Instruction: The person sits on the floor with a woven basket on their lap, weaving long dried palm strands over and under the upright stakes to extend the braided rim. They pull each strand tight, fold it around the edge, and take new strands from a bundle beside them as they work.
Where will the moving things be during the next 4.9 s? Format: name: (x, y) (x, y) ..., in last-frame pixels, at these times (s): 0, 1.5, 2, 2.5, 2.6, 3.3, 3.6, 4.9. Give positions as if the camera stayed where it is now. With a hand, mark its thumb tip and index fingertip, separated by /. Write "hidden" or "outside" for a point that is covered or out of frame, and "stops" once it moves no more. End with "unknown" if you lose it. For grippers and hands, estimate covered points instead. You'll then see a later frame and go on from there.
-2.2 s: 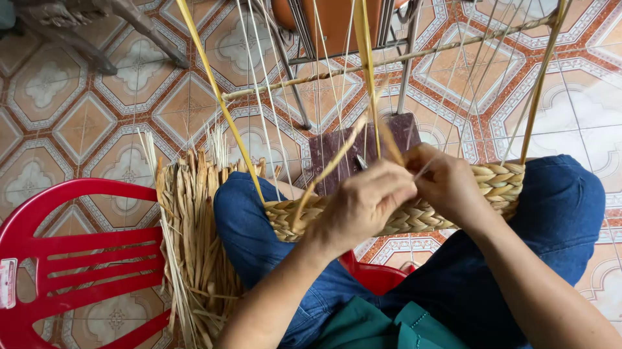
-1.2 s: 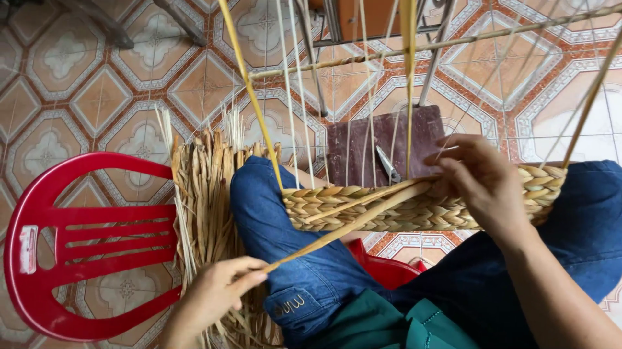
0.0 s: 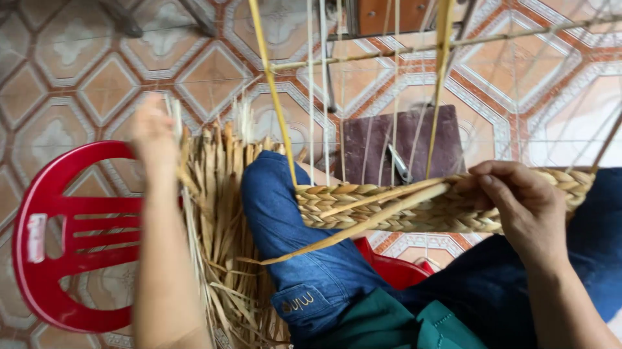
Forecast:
dried palm weaving strand: (355, 229) (328, 239) (324, 241) (340, 190) (343, 180) (366, 111) (356, 90) (348, 177)
dried palm weaving strand: (379, 198) (347, 191) (344, 193) (336, 189) (334, 188) (330, 189) hidden (333, 200)
thin pale reed stake: hidden (570, 242) (575, 223) (471, 86) (471, 84) hidden hidden hidden
left hand: (153, 112)/(158, 97) (452, 186)/(456, 179) (455, 192)/(459, 182) (452, 195)/(444, 183) (443, 225)/(435, 184) (428, 181)/(427, 162) (428, 140)/(421, 102) (403, 204)/(401, 200)
right hand: (485, 178)/(476, 171) (471, 211)/(477, 205) (471, 207)/(476, 198) (461, 161)/(460, 155) (454, 158)/(457, 156) (443, 165)/(450, 159) (427, 160)/(434, 158) (443, 172)/(438, 157)

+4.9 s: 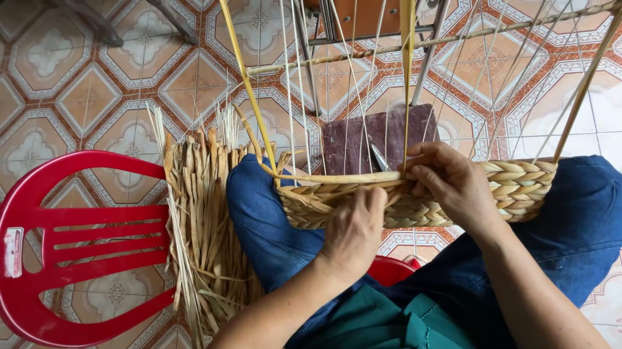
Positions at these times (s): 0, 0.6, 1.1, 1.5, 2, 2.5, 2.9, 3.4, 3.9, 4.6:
dried palm weaving strand: (326, 178) (313, 178) (334, 182) (368, 209) (336, 203) (350, 204) (301, 182) (360, 169) (315, 139) (312, 159)
dried palm weaving strand: (311, 202) (336, 208) (359, 215) (360, 220) (361, 227) (382, 231) hidden hidden hidden hidden
dried palm weaving strand: hidden hidden (337, 171) (330, 129) (339, 169) (335, 194) (265, 117) (260, 114) (266, 113) (270, 117)
left hand: (380, 201)/(377, 198) (382, 187)/(383, 178) (316, 185)/(300, 164) (389, 159)/(391, 151) (234, 168)/(284, 115) (327, 183)/(315, 182) (379, 193)/(363, 179) (366, 193)/(360, 182) (363, 155)/(370, 156) (254, 194)/(282, 150)
right hand: (416, 168)/(411, 154) (417, 183)/(407, 160) (393, 174)/(392, 163) (402, 170)/(403, 160) (383, 169)/(381, 162) (397, 165)/(406, 162) (559, 64)/(556, 76) (374, 179)/(375, 165) (389, 168)/(386, 162) (376, 168)/(377, 161)

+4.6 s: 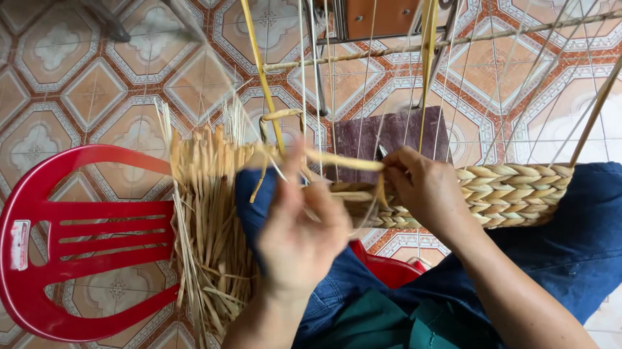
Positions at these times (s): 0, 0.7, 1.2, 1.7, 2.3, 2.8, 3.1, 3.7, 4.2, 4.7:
dried palm weaving strand: (326, 158) (321, 179) (295, 192) (273, 190) (317, 194) (355, 198) (335, 212) hidden hidden (292, 136)
dried palm weaving strand: (282, 114) (287, 138) (305, 218) (273, 218) (331, 132) (322, 146) (302, 171) (284, 155) (279, 163) (325, 186)
left hand: (272, 190)/(302, 146) (353, 202)/(344, 192) (214, 228)/(190, 186) (357, 187)/(357, 180) (367, 148)/(366, 123) (333, 140)/(353, 154) (269, 183)/(305, 170) (354, 183)/(352, 163) (330, 199)/(342, 182) (322, 200)/(312, 199)
right hand: (386, 169)/(387, 162) (393, 165)/(398, 160) (391, 166)/(397, 158) (384, 195)/(376, 171) (387, 175)/(390, 162) (382, 168)/(385, 163) (374, 168)/(381, 158) (373, 174)/(370, 165) (390, 161)/(387, 151) (358, 176)/(357, 166)

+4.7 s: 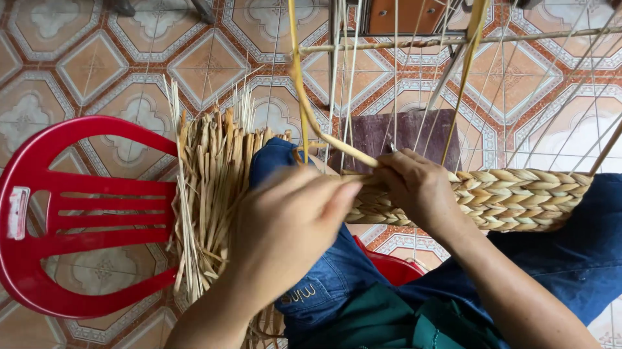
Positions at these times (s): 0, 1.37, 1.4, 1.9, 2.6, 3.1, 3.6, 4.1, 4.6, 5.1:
dried palm weaving strand: (316, 126) (279, 180) (279, 179) (290, 187) (271, 191) (333, 195) (331, 195) (344, 186) (293, 108) (270, 165)
dried palm weaving strand: (350, 178) hidden hidden (315, 177) (324, 88) (292, 174) (244, 129) (298, 151) hidden hidden
left hand: (353, 191)/(342, 190) (351, 181)/(351, 172) (351, 180)/(351, 172) (308, 199)/(289, 178) (353, 153)/(357, 147) (306, 163)/(331, 159) (307, 185)/(287, 139) (342, 201)/(334, 171) (336, 174)/(335, 164) (324, 175)/(318, 155)
right hand: (380, 172)/(380, 162) (396, 157)/(394, 147) (400, 156)/(396, 146) (362, 170)/(362, 161) (369, 163)/(374, 158) (354, 162)/(360, 157) (361, 171)/(357, 164) (372, 153)/(376, 144) (354, 165)/(355, 156) (350, 167)/(346, 161)

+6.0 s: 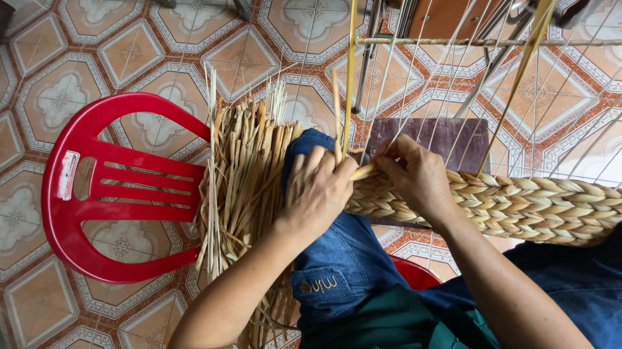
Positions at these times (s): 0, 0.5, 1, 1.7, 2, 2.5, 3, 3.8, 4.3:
dried palm weaving strand: (362, 173) (328, 212) (330, 210) (332, 208) (277, 184) (273, 188) (276, 181) (343, 114) (314, 126)
dried palm weaving strand: (337, 116) (327, 194) (311, 170) (315, 172) (287, 175) (294, 172) (287, 171) (349, 176) (350, 176)
thin pale reed stake: hidden hidden hidden hidden (412, 169) (437, 192) (413, 77) hidden hidden
left hand: (350, 178)/(345, 170) (312, 234)/(309, 192) (230, 158)/(228, 154) (167, 91)/(178, 105) (372, 168)/(370, 163) (377, 169)/(371, 165) (346, 180)/(352, 169) (352, 126)/(357, 137) (337, 167)/(334, 161)
right hand: (379, 159)/(382, 156) (376, 160)/(380, 156) (397, 161)/(397, 136) (386, 159)/(387, 140) (396, 171)/(396, 167) (391, 189)/(394, 181) (402, 149)/(401, 146) (380, 151)/(380, 148) (364, 159)/(365, 155)

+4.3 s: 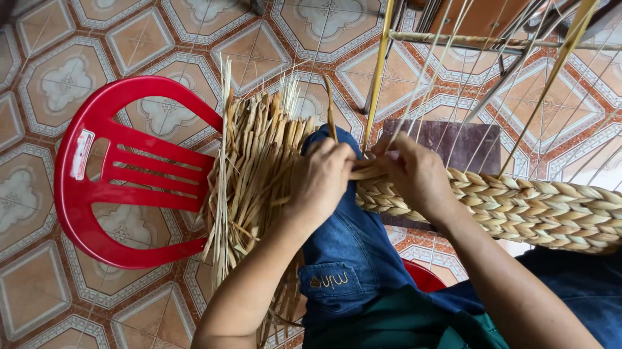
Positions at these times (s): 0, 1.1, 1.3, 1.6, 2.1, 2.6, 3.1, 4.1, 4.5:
dried palm weaving strand: (331, 121) (340, 164) (341, 171) (327, 178) (319, 184) (308, 171) (327, 107) (395, 103) (388, 116)
dried palm weaving strand: (364, 174) (350, 110) (342, 69) hidden hidden hidden hidden hidden hidden
long dried palm strand: hidden hidden hidden (407, 91) (239, 166) (253, 62) (457, 70) (454, 124) (464, 158)
left hand: (351, 164)/(349, 158) (353, 142)/(355, 128) (364, 123)/(369, 107) (358, 138)/(344, 143) (283, 148)/(298, 140) (359, 176)/(359, 160) (350, 149)/(342, 146) (354, 149)/(368, 150) (358, 170)/(364, 143)
right hand: (381, 157)/(381, 153) (376, 144)/(385, 137) (367, 141)/(372, 139) (367, 146)/(369, 142) (347, 160)/(340, 152) (336, 145)/(343, 137) (367, 156)/(361, 149) (378, 143)/(376, 127) (391, 163)/(396, 139)

